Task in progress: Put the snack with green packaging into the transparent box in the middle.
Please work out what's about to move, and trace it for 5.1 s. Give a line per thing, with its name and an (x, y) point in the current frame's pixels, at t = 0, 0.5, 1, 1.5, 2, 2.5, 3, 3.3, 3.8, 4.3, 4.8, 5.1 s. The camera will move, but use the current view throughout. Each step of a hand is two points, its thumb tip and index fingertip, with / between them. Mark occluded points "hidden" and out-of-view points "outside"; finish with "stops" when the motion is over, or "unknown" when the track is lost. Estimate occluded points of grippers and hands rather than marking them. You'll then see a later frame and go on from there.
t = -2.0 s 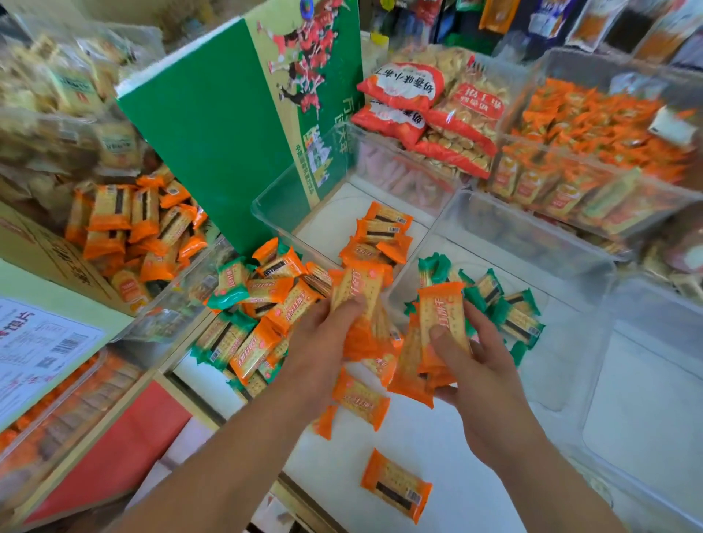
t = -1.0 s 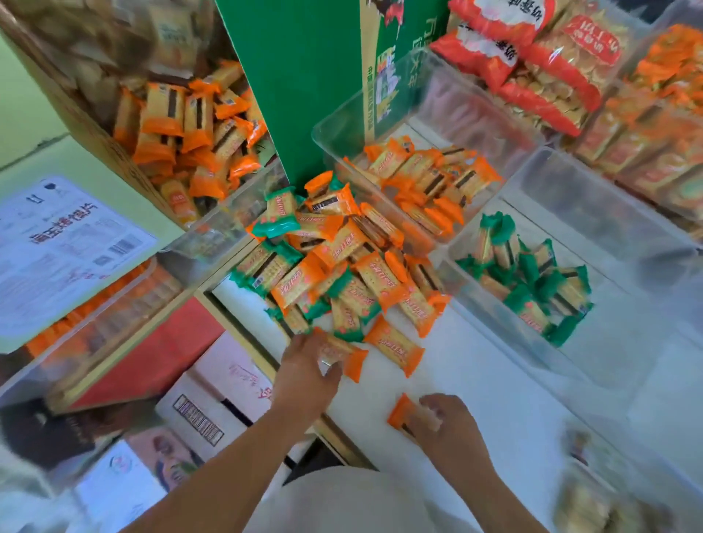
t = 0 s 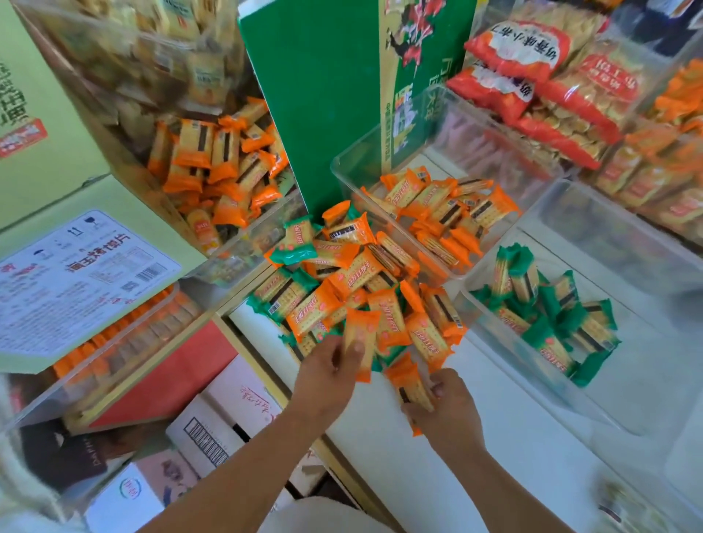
orange cracker packet: (412, 392) (427, 357) (435, 369) (569, 332) (554, 296) stops
orange cracker packet: (360, 341) (396, 312) (395, 327) (533, 300) (508, 299) stops
orange cracker packet: (404, 374) (425, 337) (440, 378) (590, 344) hidden hidden hidden hidden hidden hidden hidden hidden
small stack of orange cracker packets: hidden hidden hidden hidden (440, 304) (442, 321) (449, 364) (449, 367) (461, 408) (586, 349) (619, 334) (622, 321)
pair of orange cracker packets: hidden hidden hidden hidden hidden (412, 290) (403, 340) (420, 357) (430, 389) (511, 307) (542, 276) (541, 276)
left hand: (359, 342)/(346, 365) (396, 314)/(370, 295) (398, 326)/(380, 309) (541, 295)/(520, 276) (372, 362)/(383, 362) (429, 287)/(419, 273) (399, 348)/(401, 348) (412, 364)/(413, 360) (430, 400)/(425, 379) (515, 311)/(498, 288) (491, 318)/(494, 307) (537, 292)/(532, 274)
right hand: (406, 407)/(428, 380) (418, 362)/(434, 348) (431, 368)/(461, 354) (630, 318)/(641, 316) (419, 335)/(442, 312) (433, 346)/(448, 335) (453, 373)/(480, 359) (441, 369)/(453, 365) (456, 405)/(469, 395) (578, 345)/(587, 340) (613, 326)/(628, 329) (619, 316)/(631, 319)

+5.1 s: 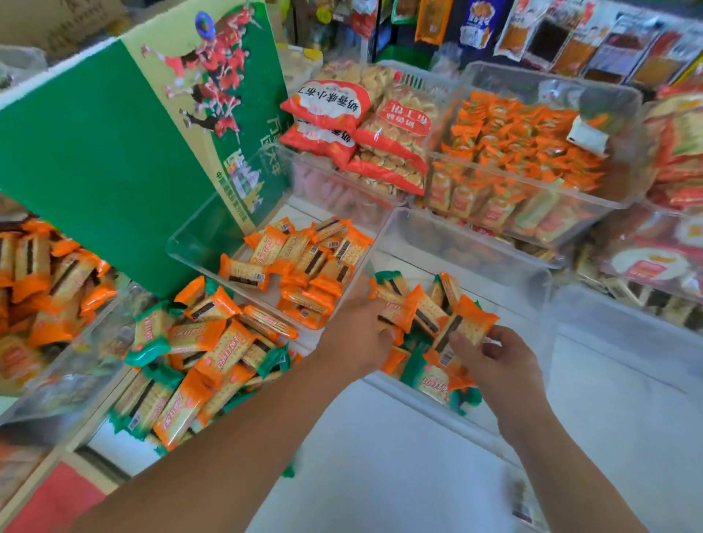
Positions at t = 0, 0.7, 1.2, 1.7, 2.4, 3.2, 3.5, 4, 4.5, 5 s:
orange cracker packet: (428, 312) (428, 312) (428, 312) (428, 312) (428, 312) (432, 311) (440, 312) (367, 253) (333, 267) (302, 279)
orange cracker packet: (393, 359) (393, 359) (393, 359) (393, 359) (393, 359) (406, 324) (433, 311) (364, 239) hidden hidden
small stack of orange cracker packets: (461, 335) (473, 298) (370, 235) (337, 237) (337, 237) hidden hidden hidden hidden hidden
pair of orange cracker packets: (392, 308) (414, 298) (305, 257) (308, 251) (308, 251) hidden hidden hidden hidden hidden
orange cracker packet: hidden hidden hidden (393, 292) (382, 215) (337, 250) (337, 250) hidden hidden hidden
orange cracker packet: (449, 290) (449, 290) (449, 290) (449, 290) (451, 288) (453, 285) (463, 283) (425, 229) (279, 234) hidden
left hand: (392, 325)/(388, 306) (417, 313)/(422, 295) (322, 266)/(316, 233) (343, 289)/(347, 272) (335, 282)/(340, 277) (402, 334)/(388, 326) (448, 305)/(439, 309) (373, 245)/(363, 244) (345, 274)/(347, 258) (482, 369)/(460, 340)
right hand: (457, 332)/(469, 330) (468, 295)/(477, 298) (362, 227)/(373, 229) (376, 290)/(391, 278) (368, 222)/(383, 195) (430, 297)/(457, 281) (459, 303)/(454, 293) (439, 236)/(430, 229) (440, 288)/(440, 287) (480, 340)/(458, 312)

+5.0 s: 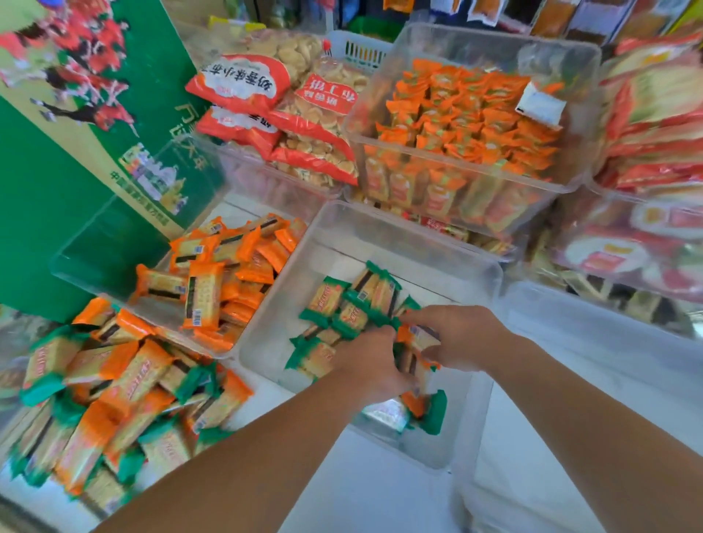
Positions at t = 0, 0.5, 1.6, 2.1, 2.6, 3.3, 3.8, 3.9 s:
orange cracker packet: (411, 387) (323, 316) hidden hidden hidden hidden hidden hidden
orange cracker packet: (417, 336) (414, 296) hidden hidden hidden hidden hidden hidden
green cracker packet: hidden hidden hidden (102, 421) (100, 431) (97, 379) (198, 324) (254, 349)
orange cracker packet: hidden hidden hidden (78, 415) (75, 420) (42, 372) (83, 281) hidden
orange cracker packet: hidden hidden (136, 350) (171, 352) (168, 380) (183, 343) (203, 302) (206, 295)
left hand: (421, 384)/(400, 349) (314, 311)/(316, 311) (63, 454)/(58, 433) (77, 450)/(53, 410) (81, 448)/(61, 413) (66, 405)/(23, 367) (172, 353)/(134, 299) (227, 387)/(200, 328)
right hand: (422, 348)/(399, 316) (401, 281)/(418, 279) (133, 410)/(142, 374) (153, 379)/(168, 347) (124, 409)/(142, 360) (89, 371)/(132, 332) (173, 319)/(195, 306) (213, 351)/(209, 354)

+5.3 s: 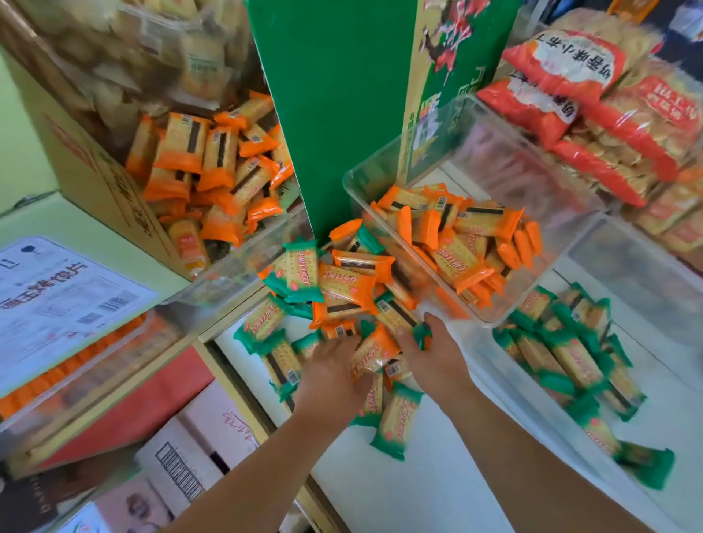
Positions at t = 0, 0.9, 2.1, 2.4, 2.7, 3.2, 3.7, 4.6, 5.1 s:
bunch of orange cracker packets: (373, 352) (394, 363) (385, 378) (386, 369) (416, 261) (439, 199) stops
orange cracker packet: hidden (456, 410) (417, 368) (430, 354) (501, 285) (508, 253) stops
bunch of orange cracker packets: hidden hidden hidden hidden (374, 399) (374, 399) (374, 399) (398, 375) (398, 333)
orange cracker packet: hidden hidden hidden hidden hidden hidden (281, 264) (303, 299) (316, 320)
green cracker packet: (301, 270) (301, 270) (301, 270) (301, 270) (301, 270) (301, 270) (301, 270) (306, 266) (338, 358)
left hand: (371, 372)/(361, 341) (391, 372)/(384, 354) (399, 378)/(370, 337) (408, 367)/(379, 322) (438, 257)/(410, 223) (346, 316)/(358, 300) (293, 419)/(277, 387) (307, 286)/(290, 251) (344, 375)/(325, 336)
right hand: (399, 321)/(420, 310) (456, 424)/(465, 413) (425, 371)/(428, 367) (448, 359)/(447, 351) (523, 281)/(526, 286) (500, 304)/(497, 298) (398, 430)/(399, 420) (390, 380)/(412, 372) (393, 338)/(411, 325)

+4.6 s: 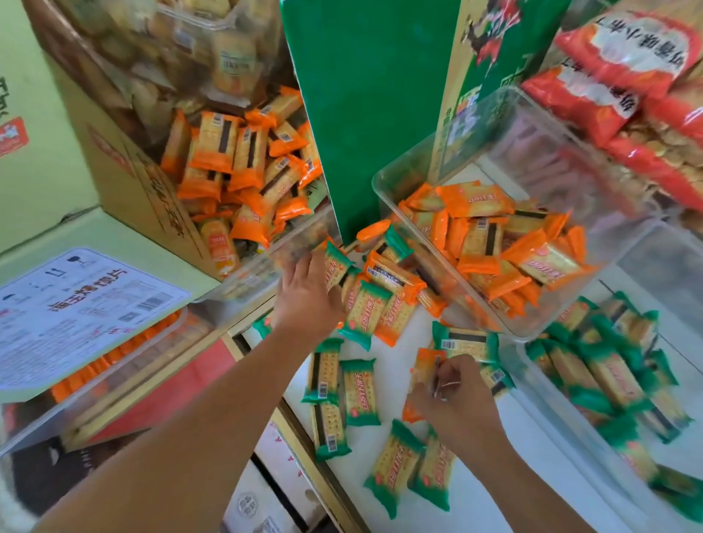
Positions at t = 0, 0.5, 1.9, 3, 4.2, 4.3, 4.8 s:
bunch of orange cracker packets: (423, 382) (425, 340) (471, 380) (438, 365) (556, 229) (553, 259) (553, 259)
orange cracker packet: (330, 301) (342, 322) (423, 337) (402, 362) (479, 203) stops
green cracker packet: (333, 266) (363, 362) hidden hidden hidden hidden hidden
orange cracker packet: (393, 278) (393, 278) (393, 278) (393, 278) hidden hidden (375, 291)
orange cracker packet: hidden hidden hidden (433, 357) (433, 357) (433, 357) (418, 346)
left hand: (333, 286)/(317, 250) (368, 379)/(350, 337) (422, 328)/(404, 335) (414, 355)/(403, 317) (447, 235)/(450, 213) (390, 275)/(399, 257) (370, 297)/(369, 268)
right hand: (414, 387)/(437, 381) (419, 345)/(438, 333) (471, 363)/(480, 380) (436, 358)/(442, 342) (588, 226)/(634, 194) (570, 245)/(593, 207) (410, 333)/(422, 299)

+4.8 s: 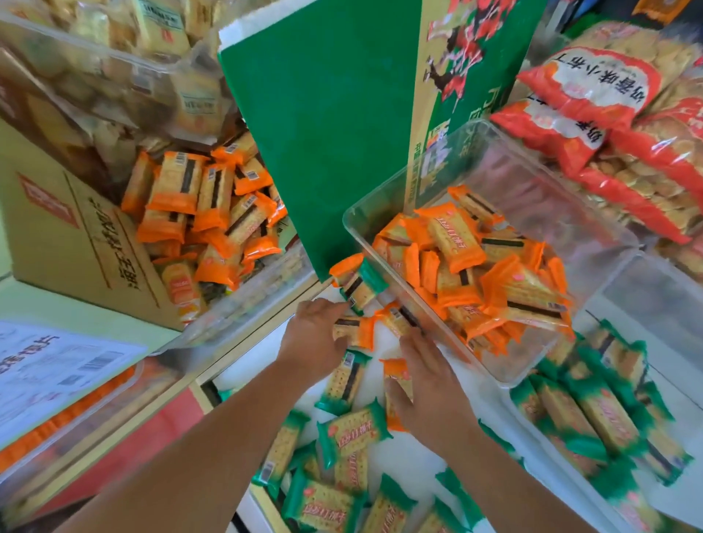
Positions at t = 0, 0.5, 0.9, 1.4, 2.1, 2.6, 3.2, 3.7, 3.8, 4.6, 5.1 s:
orange cracker packet: (351, 331) (366, 311) (377, 336) (352, 392) (418, 378) (385, 362) (478, 242) hidden hidden hidden hidden
orange cracker packet: (346, 268) (350, 264) (387, 299) (410, 352) (418, 349) (366, 325) (465, 231) stops
orange cracker packet: (398, 390) (410, 399) (416, 418) (443, 445) (418, 444) (417, 448) (570, 265) hidden hidden hidden hidden
orange cracker packet: (399, 320) (405, 352) (404, 375) (411, 403) (390, 426) (397, 422) (549, 250) hidden hidden hidden hidden
green cracker packet: (364, 286) (372, 285) (383, 317) (380, 382) stops
green cracker packet: (517, 495) (517, 495) (517, 495) (517, 495) (517, 495) (517, 495) (517, 495) (512, 494) (512, 494) (505, 492) outside
left hand: (347, 336)/(346, 304) (368, 320)/(362, 307) (380, 347)/(373, 286) (331, 397)/(348, 387) (434, 371)/(408, 355) (386, 342)/(369, 347) (431, 309)/(419, 290) (406, 492)/(410, 476) (403, 528)/(411, 511) outside/(400, 513) outside
right hand: (388, 377)/(401, 337) (396, 415)/(412, 362) (404, 438)/(412, 385) (434, 469)/(438, 416) (406, 464)/(424, 413) (400, 459)/(433, 443) (579, 247)/(569, 268) (491, 519)/(490, 516) outside (490, 477)/(539, 469) (539, 524)/(573, 495)

